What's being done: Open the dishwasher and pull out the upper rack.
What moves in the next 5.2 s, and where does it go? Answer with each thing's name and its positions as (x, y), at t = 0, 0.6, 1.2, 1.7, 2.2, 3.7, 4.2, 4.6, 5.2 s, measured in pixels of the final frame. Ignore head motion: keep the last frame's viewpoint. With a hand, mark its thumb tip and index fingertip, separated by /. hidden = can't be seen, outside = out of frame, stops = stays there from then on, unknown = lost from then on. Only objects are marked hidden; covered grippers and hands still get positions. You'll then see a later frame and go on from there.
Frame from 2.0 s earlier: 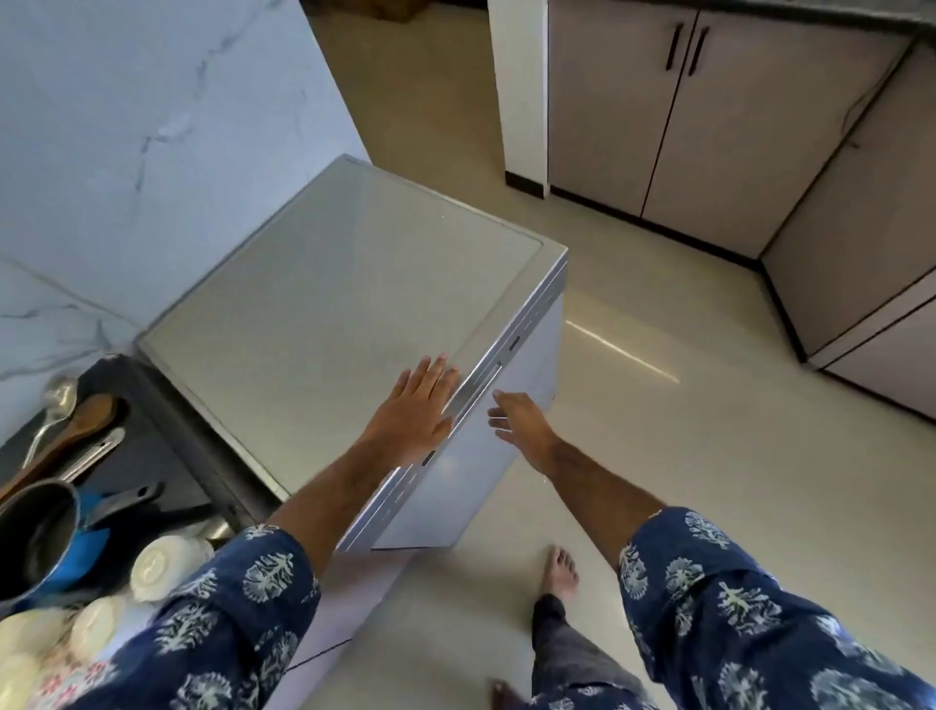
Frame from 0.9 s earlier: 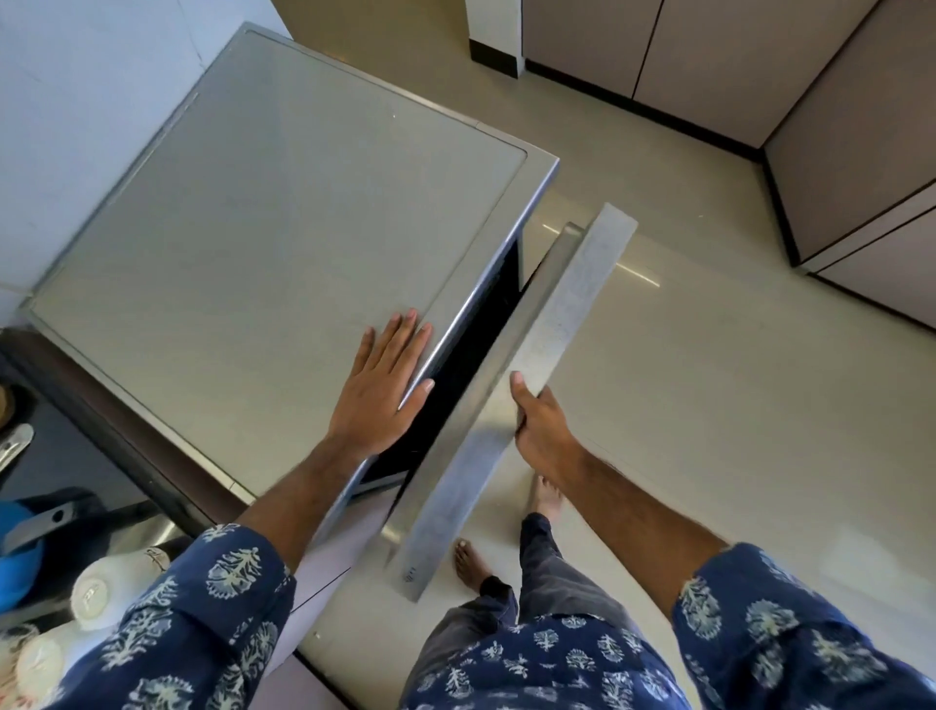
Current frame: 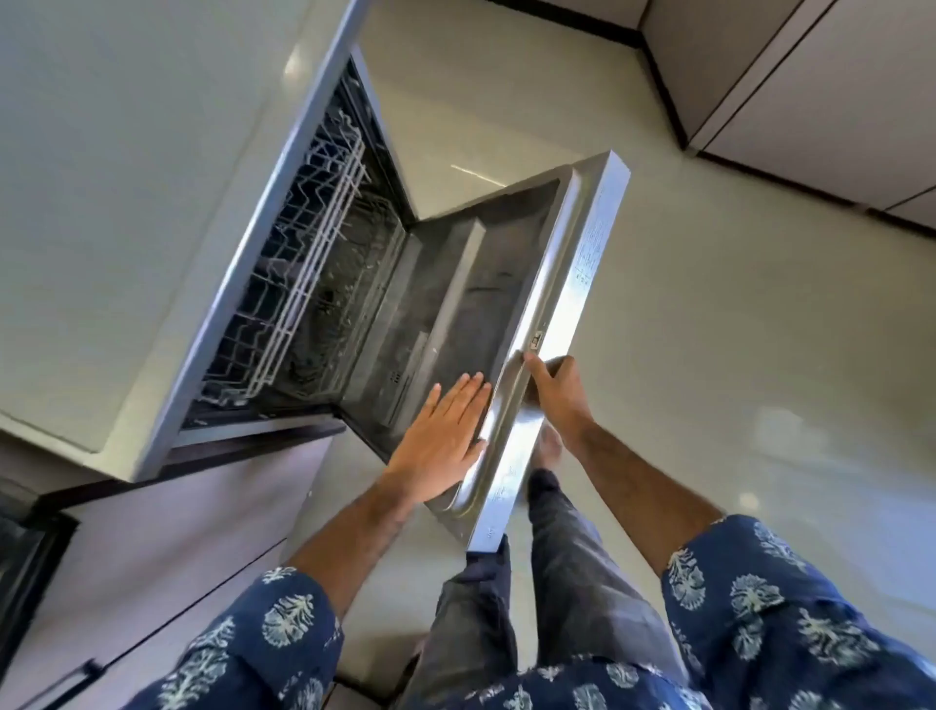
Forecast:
steel dishwasher door: (475, 329) (515, 356) (495, 359) (487, 361) (503, 362) stops
wire upper dishwasher rack: (285, 256) (285, 256) (285, 256) (285, 256) (285, 256) (307, 273) (345, 284) (378, 303) (424, 310)
left hand: (486, 437)/(484, 383) (582, 468)/(580, 418) (582, 458)/(585, 421) (577, 459)/(582, 420) (507, 401)/(498, 361) (250, 267)/(202, 194) (255, 277)/(221, 206) (243, 316)/(235, 235) (240, 348)/(267, 257)
right hand: (528, 349)/(541, 372) (610, 397)/(609, 402) (601, 408)/(603, 405) (602, 405)/(604, 410) (525, 367)/(523, 360) (317, 286)/(325, 300) (417, 330)/(421, 333) (463, 351)/(464, 353) (518, 369)/(523, 373)

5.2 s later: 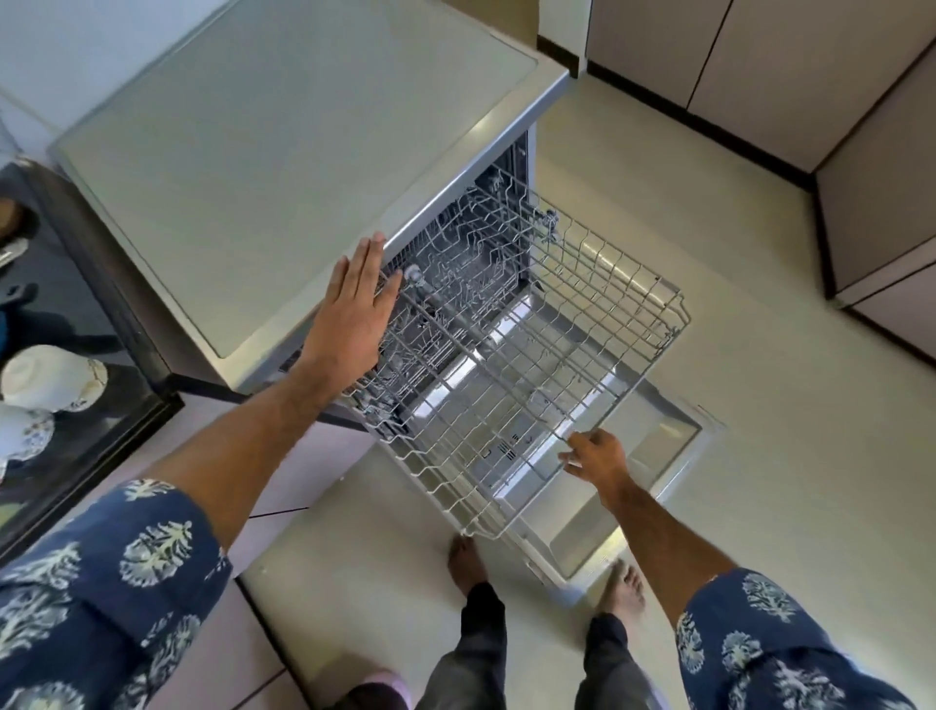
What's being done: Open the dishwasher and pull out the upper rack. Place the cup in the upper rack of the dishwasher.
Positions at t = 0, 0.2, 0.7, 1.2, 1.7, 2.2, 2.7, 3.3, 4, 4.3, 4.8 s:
white cup with gold pattern: (53, 379) (53, 379) (53, 379) (53, 379) (53, 379) (53, 379) (42, 381) (71, 378) (411, 470) (493, 473) (476, 471)
white cup with small flowers: (20, 433) (20, 433) (20, 433) (20, 433) (20, 433) (20, 433) (20, 433) (11, 426) (250, 430) (381, 424) (439, 433)
left hand: (348, 321)/(398, 259) (348, 323)/(406, 264) (390, 362)/(409, 306) (441, 539)/(409, 474) (131, 704)/(43, 650) outside outside outside (247, 448)/(237, 408) (376, 442)/(374, 396) (431, 452)/(441, 411)
right hand: (570, 437)/(573, 442) (575, 445)/(576, 449) (576, 451)/(577, 453) (541, 511)/(538, 437) (268, 564)/(213, 485) outside (7, 431)/outside (11, 424)/outside (371, 467)/(401, 439) (481, 474)/(491, 450) (453, 479)/(481, 453)

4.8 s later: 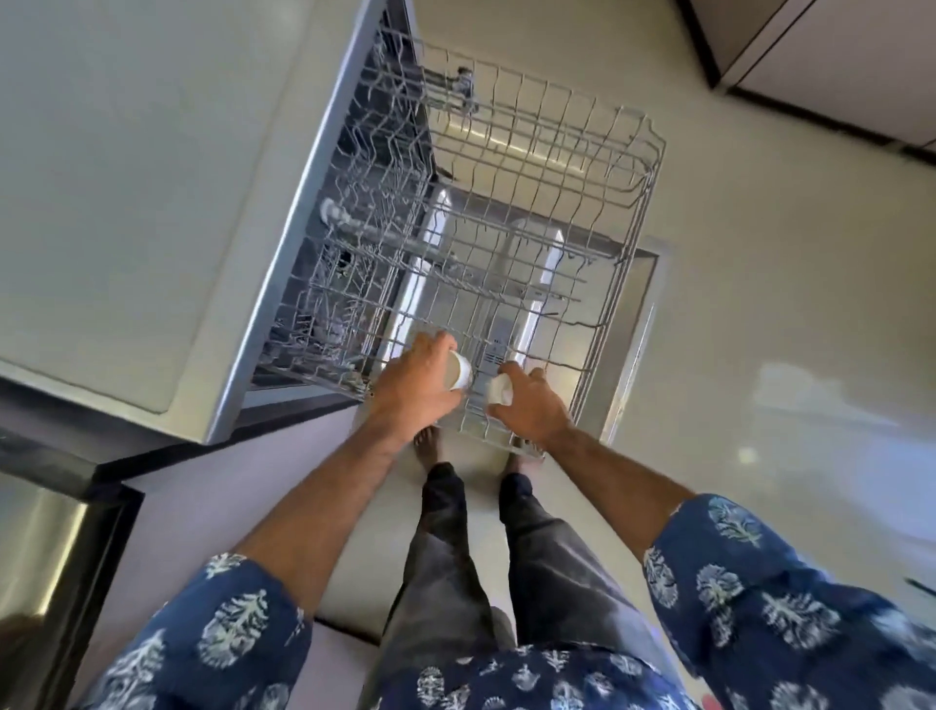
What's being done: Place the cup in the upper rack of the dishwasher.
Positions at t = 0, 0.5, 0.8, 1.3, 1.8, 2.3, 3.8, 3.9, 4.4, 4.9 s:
white cup with gold pattern: (503, 391) (505, 400) (511, 403) (520, 406) stops
white cup with small flowers: (455, 372) (474, 385) (481, 391) stops
cream mug with red flowers: outside outside outside outside outside outside (287, 464) (415, 418) (462, 356) (419, 367)
small white cup: outside outside outside outside outside outside (78, 636) (235, 543) (387, 346) (384, 350)
left hand: (457, 395)/(447, 348) (470, 404)/(478, 356) (484, 409)/(484, 371) (486, 411)/(487, 367) (439, 405)/(435, 380) outside outside/(15, 600) (240, 611)/(204, 494) (397, 383)/(387, 318) (383, 373)/(384, 326)
right hand: (489, 410)/(502, 372) (495, 413)/(506, 377) (510, 418)/(510, 378) (526, 429)/(523, 381) (506, 372)/(489, 357) outside (220, 537)/(195, 418) (385, 456)/(376, 373) (456, 365)/(477, 310) (411, 392)/(410, 336)

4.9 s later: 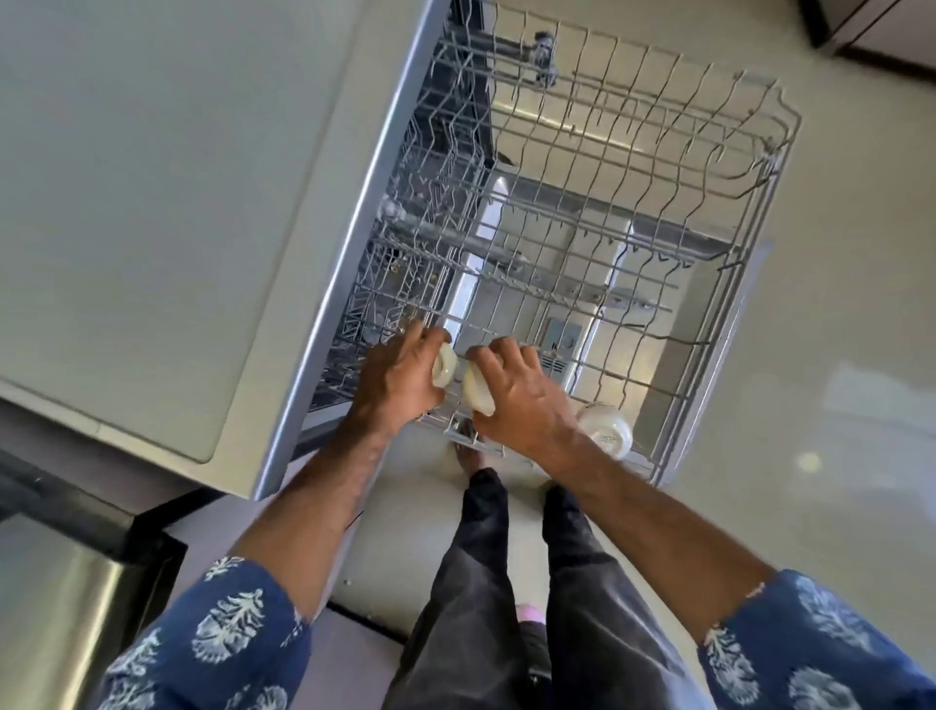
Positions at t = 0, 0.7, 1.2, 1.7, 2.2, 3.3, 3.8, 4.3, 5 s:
white cup with dark pattern: outside outside outside outside outside outside outside (417, 530) (389, 338)
small white cup: outside outside outside outside outside outside outside (574, 429) (458, 297)
left hand: (441, 392)/(443, 339) (447, 401)/(456, 345) (446, 392)/(453, 341) (458, 460)/(457, 404) outside outside outside (457, 583)/(382, 473) (411, 355)/(367, 315)
right hand: (475, 418)/(474, 353) (477, 419)/(484, 355) (489, 390)/(499, 348) (487, 415)/(465, 377) outside outside outside (559, 451)/(575, 390) (449, 324)/(449, 267)

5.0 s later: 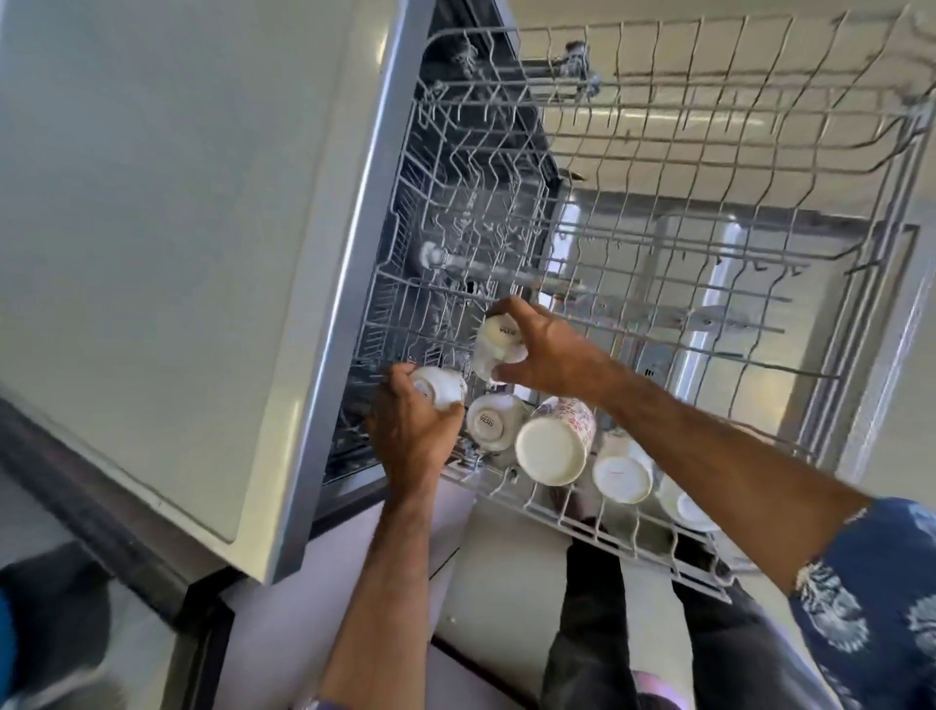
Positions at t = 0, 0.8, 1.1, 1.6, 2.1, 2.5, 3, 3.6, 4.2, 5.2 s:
white cup with dark pattern: (437, 389) (450, 400) (443, 408) stops
small white cup: (500, 344) (416, 328) (384, 378) (389, 390) (402, 391) stops
white cup with orange pattern: outside outside outside outside outside outside outside outside outside (495, 591)
cream cup with floral rim: outside outside outside outside outside outside outside outside (52, 708) (763, 522)
left hand: (461, 406)/(413, 369) (475, 420)/(435, 369) (462, 450)/(454, 432) (457, 453)/(455, 438) (461, 469)/(443, 442) outside/(348, 669) outside outside outside (522, 696)/(472, 573)
right hand: (493, 373)/(490, 312) (424, 357)/(405, 299) (398, 389)/(373, 347) (415, 415)/(381, 357) (445, 404)/(419, 363) outside/(313, 632) outside outside outside (763, 634)/(784, 516)

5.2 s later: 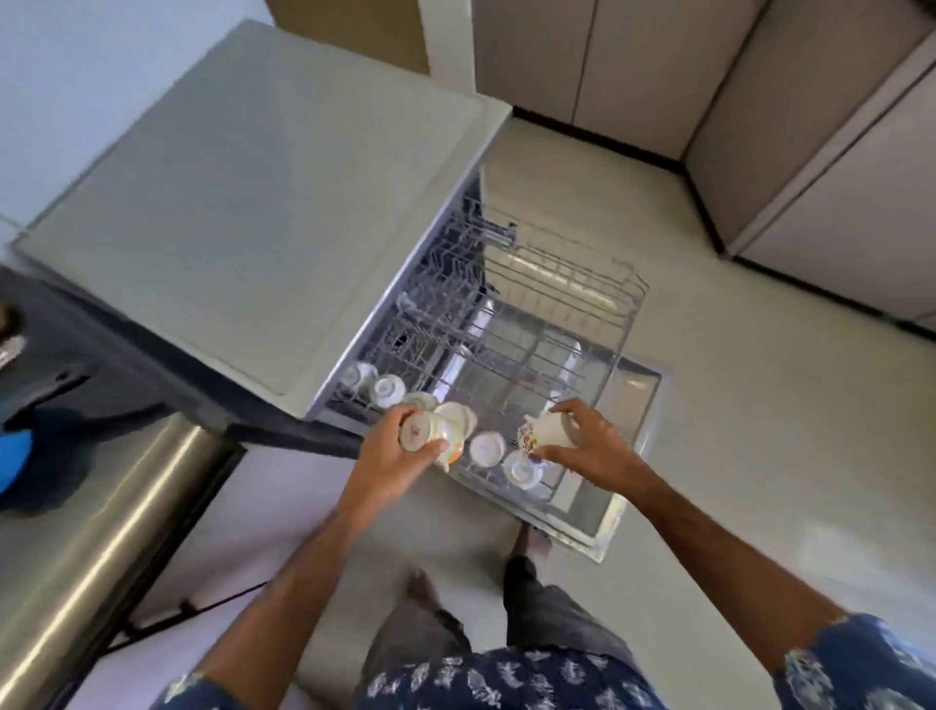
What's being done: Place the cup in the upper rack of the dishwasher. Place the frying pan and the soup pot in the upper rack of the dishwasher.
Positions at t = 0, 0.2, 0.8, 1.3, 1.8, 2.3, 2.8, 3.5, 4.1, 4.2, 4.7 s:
white cup with orange pattern: (430, 435) (455, 409) (479, 388) (487, 395) (490, 398) (492, 400) (491, 395) hidden hidden hidden hidden
cream cup with floral rim: (546, 433) (558, 434) (515, 423) (516, 424) (516, 421) (518, 421) (521, 420) (479, 396) hidden hidden hidden
left hand: (445, 445)/(426, 416) (472, 417)/(453, 389) (484, 402)/(479, 366) (491, 408)/(489, 373) (497, 410)/(490, 379) (496, 408)/(499, 374) (493, 413)/(495, 365) (411, 473)/(391, 428) outside outside outside
right hand: (534, 453)/(550, 416) (551, 450)/(565, 414) (511, 437)/(518, 403) (510, 436)/(519, 402) (510, 431)/(523, 406) (509, 434)/(521, 406) (516, 430)/(522, 401) (441, 468)/(418, 421) outside outside outside

